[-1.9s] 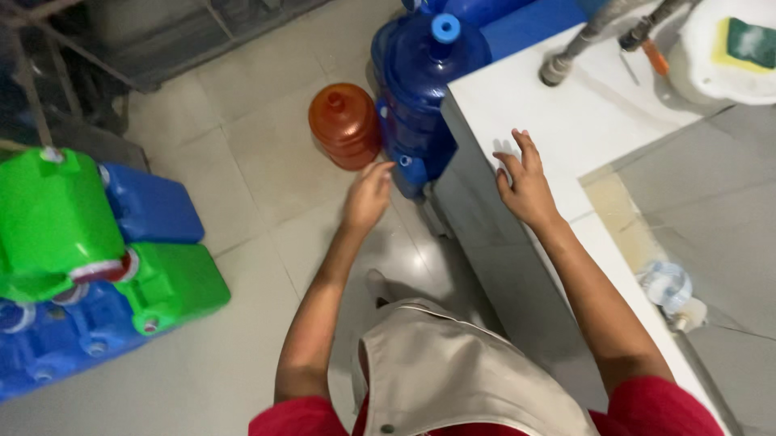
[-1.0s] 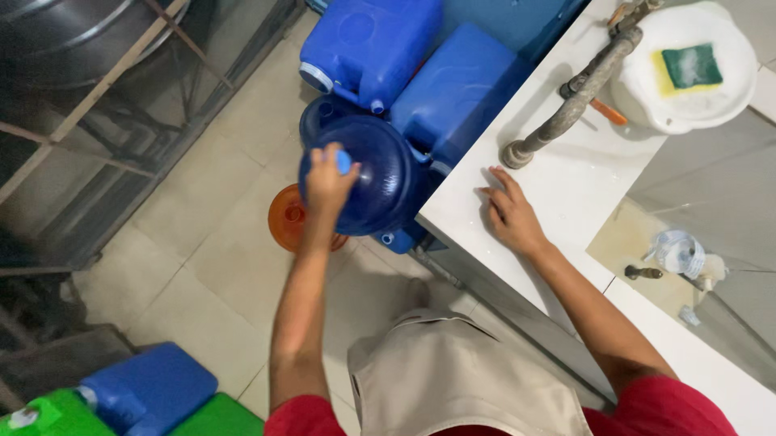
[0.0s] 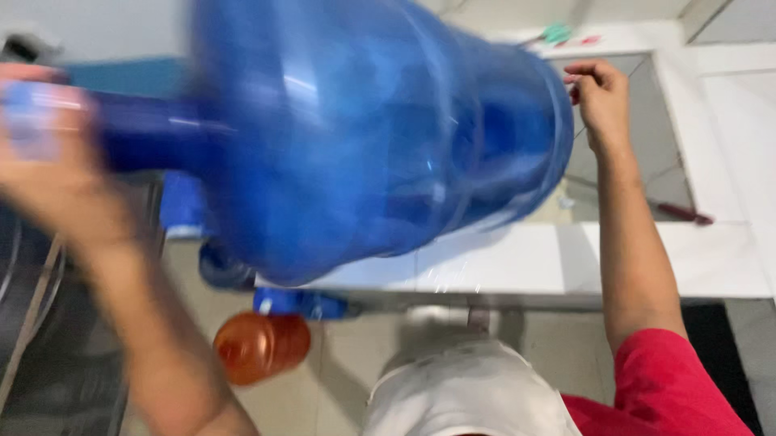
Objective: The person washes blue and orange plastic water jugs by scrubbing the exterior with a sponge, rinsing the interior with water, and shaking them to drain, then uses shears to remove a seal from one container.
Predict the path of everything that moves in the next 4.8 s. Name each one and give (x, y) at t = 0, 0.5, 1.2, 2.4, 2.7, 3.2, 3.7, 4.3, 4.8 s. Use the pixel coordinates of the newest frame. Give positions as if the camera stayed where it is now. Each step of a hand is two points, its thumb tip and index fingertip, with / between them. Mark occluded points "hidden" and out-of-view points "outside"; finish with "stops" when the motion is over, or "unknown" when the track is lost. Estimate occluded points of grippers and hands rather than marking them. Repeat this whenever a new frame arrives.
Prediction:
large round translucent blue water jug: (370, 133) (523, 102) (492, 113) (519, 87) (522, 94) (535, 83) (562, 72) (555, 73) (557, 77)
yellow and green sponge: (330, 71) (330, 71) (330, 71) (496, 95) (498, 101) (487, 105) (497, 144) (532, 183) (530, 180)
small light blue jug cap: (30, 119) (490, 68) (457, 88) (516, 55) (508, 60) (504, 51) (545, 43) (529, 42) (526, 45)
left hand: (98, 126)/(70, 124) (470, 116)/(457, 99) (456, 136)/(446, 127) (487, 137)/(479, 121) (473, 146)/(453, 131) (448, 147)/(439, 136) (451, 165)/(447, 160) (442, 155)/(431, 158) (436, 155)/(427, 157)
right hand: (580, 82)/(569, 73) (468, 53)/(465, 64) (443, 69)/(440, 81) (488, 147)/(483, 122) (488, 147)/(482, 127) (477, 142)/(465, 133) (497, 154)/(494, 157) (515, 191)/(517, 189) (516, 180)/(525, 169)

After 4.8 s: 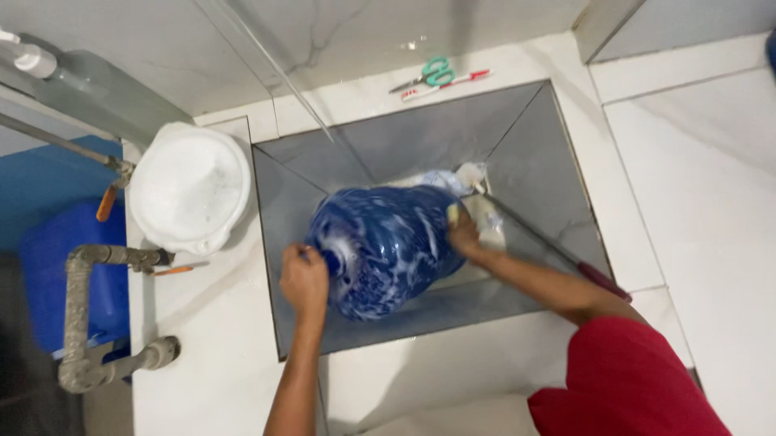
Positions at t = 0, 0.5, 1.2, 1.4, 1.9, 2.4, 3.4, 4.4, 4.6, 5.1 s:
large round translucent blue water jug: (386, 247) (389, 252) (402, 257) (391, 246) (394, 241) (386, 239) (381, 223) (404, 213) (401, 216) (413, 218)
yellow and green sponge: (455, 217) (453, 227) (402, 190) (460, 206) (465, 208) (382, 195) (187, 201) stops
small light blue jug cap: (304, 254) (322, 263) (348, 275) (317, 255) (322, 241) (322, 224) (322, 197) (363, 157) (359, 176) (374, 211)
left hand: (318, 245)/(310, 247) (310, 247)/(310, 247) (355, 275)/(341, 255) (324, 241)/(318, 239) (330, 232)/(326, 233) (370, 208)/(360, 202) (317, 189)/(316, 185) (351, 142)/(359, 137) (361, 156)/(363, 159) (374, 174)/(390, 195)
right hand: (444, 209)/(454, 191) (442, 221)/(451, 206) (410, 189)/(406, 190) (447, 204)/(447, 195) (445, 204)/(453, 197) (386, 226)/(374, 203) (334, 155)/(327, 146) (331, 120)/(332, 132) (411, 93)/(408, 87) (428, 108)/(418, 84)

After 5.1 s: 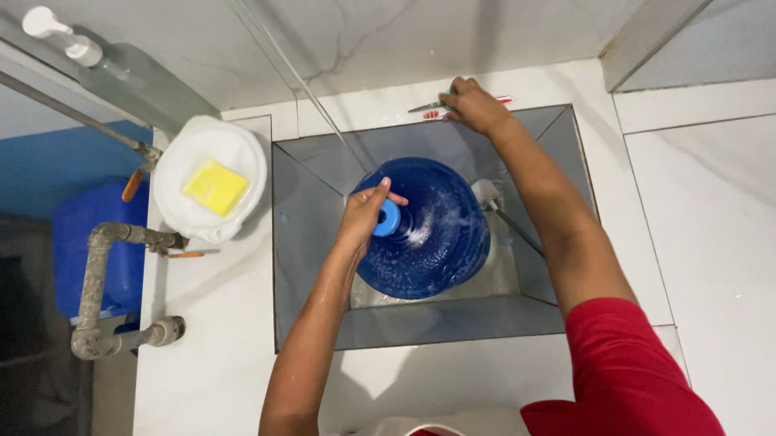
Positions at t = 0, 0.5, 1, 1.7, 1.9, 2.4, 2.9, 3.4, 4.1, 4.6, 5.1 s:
large round translucent blue water jug: (422, 228) (419, 237) (422, 247) (415, 244) (417, 247) (392, 261) (377, 256) (389, 245) (370, 245) (401, 214) (407, 208)
yellow and green sponge: (216, 188) (216, 188) (216, 188) (216, 188) (216, 188) (216, 188) (216, 188) (216, 188) (204, 178) (324, 114) (347, 137)
scissors with mint green handles: (441, 103) (430, 154) (389, 228) (370, 246) (364, 252) (352, 263) (334, 266) (315, 269) (221, 295) stops
small light blue jug cap: (384, 217) (401, 224) (418, 246) (406, 245) (408, 246) (373, 267) (355, 262) (308, 278) (209, 284) stops
left hand: (387, 181)/(401, 203) (397, 183)/(409, 192) (406, 198)/(415, 208) (394, 193)/(409, 209) (392, 195)/(406, 207) (365, 219)/(379, 236) (357, 221)/(368, 232) (328, 223)/(362, 217) (341, 228)/(341, 213) (360, 158)/(367, 150) (369, 147)/(372, 140)
right hand: (446, 122)/(439, 99) (446, 148)/(434, 140) (386, 217)/(413, 226) (377, 226)/(409, 224) (369, 226)/(411, 232) (352, 260)/(388, 251) (330, 245)/(377, 255) (309, 259)/(335, 247) (217, 205)/(201, 172) (328, 130)/(309, 109) (352, 128)/(346, 126)

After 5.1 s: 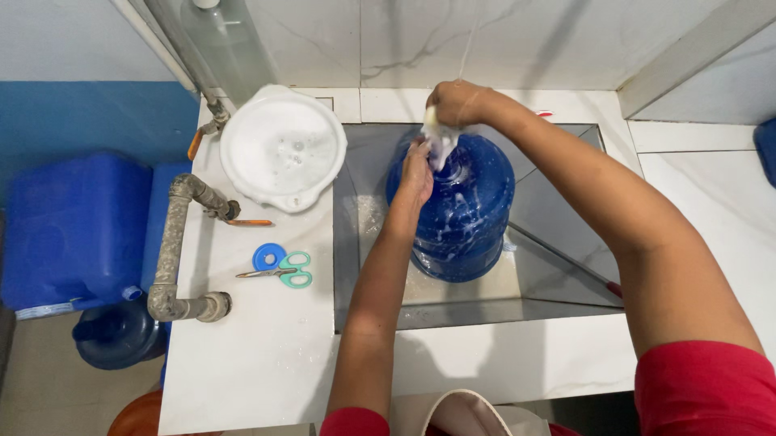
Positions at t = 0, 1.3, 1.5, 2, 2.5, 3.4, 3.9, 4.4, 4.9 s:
large round translucent blue water jug: (455, 203) (454, 209) (455, 215) (449, 208) (427, 216) (448, 205) (456, 202) (465, 200) (467, 207)
yellow and green sponge: (435, 124) (424, 133) (388, 136) (292, 146) stops
left hand: (427, 141)/(430, 135) (425, 138)/(434, 134) (427, 142)/(434, 135) (421, 142)/(427, 138) (368, 170)/(362, 165) (419, 143)/(414, 136) (420, 147)/(417, 134) (423, 137)/(429, 128) (420, 141)/(446, 137)
right hand: (444, 115)/(430, 114) (426, 142)/(434, 135) (393, 133)/(403, 127) (444, 129)/(440, 137) (440, 139)/(436, 146) (437, 117)/(431, 126) (494, 124)/(490, 132) (537, 144)/(535, 135) (557, 103)/(549, 99)

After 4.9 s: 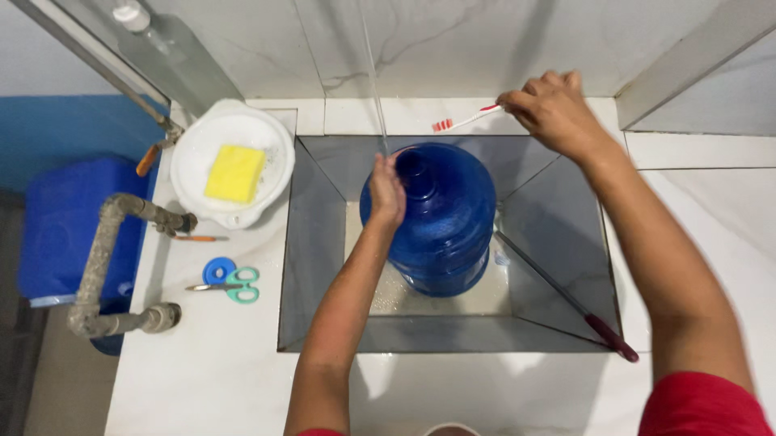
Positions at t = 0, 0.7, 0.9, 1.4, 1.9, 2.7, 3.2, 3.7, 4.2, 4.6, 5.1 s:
large round translucent blue water jug: (432, 218) (471, 223) (473, 222) (466, 220) (463, 226) (454, 229) (455, 231) (458, 214) (421, 222) (412, 214) (417, 216)
red and white toothbrush: (480, 114) (501, 185) (499, 198) (489, 197) (478, 195) hidden hidden (485, 158) (453, 108) (446, 98) (446, 98)
left hand: (379, 151)/(409, 144) (485, 159)/(497, 162) (482, 150)/(500, 152) (468, 146)/(508, 165) (450, 171)/(479, 176) (433, 156)/(460, 163) (438, 181)/(469, 191) (433, 153)/(462, 170) (365, 152)/(382, 152) (349, 160)/(349, 156) (353, 167)/(356, 158)
right hand: (514, 109)/(506, 103) (511, 193)/(502, 188) (510, 207)/(499, 204) (501, 197)/(493, 191) (492, 200)/(486, 193) (468, 212)/(468, 209) (473, 212)/(471, 197) (501, 152)/(517, 143) (449, 110)/(443, 90) (381, 142)/(376, 152) (380, 133)/(376, 144)

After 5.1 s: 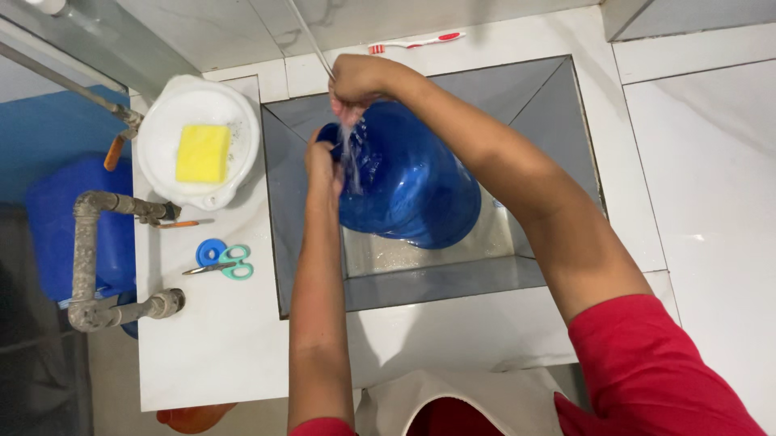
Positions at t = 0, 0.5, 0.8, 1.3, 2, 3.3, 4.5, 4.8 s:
large round translucent blue water jug: (404, 177) (407, 174) (410, 181) (398, 181) (502, 95) (440, 217) (461, 208) (459, 176)
left hand: (327, 135)/(330, 126) (336, 106)/(343, 103) (349, 118)/(354, 104) (316, 144)/(320, 131) (336, 148)/(360, 154) (364, 166)/(390, 164) (327, 186)/(315, 188) (322, 190)/(315, 193)
right hand: (341, 95)/(340, 108) (327, 85)/(329, 97) (356, 125)/(346, 106) (342, 151)/(355, 104) outside (445, 329)/(492, 301) (674, 107)/(658, 111) (679, 119)/(662, 117)

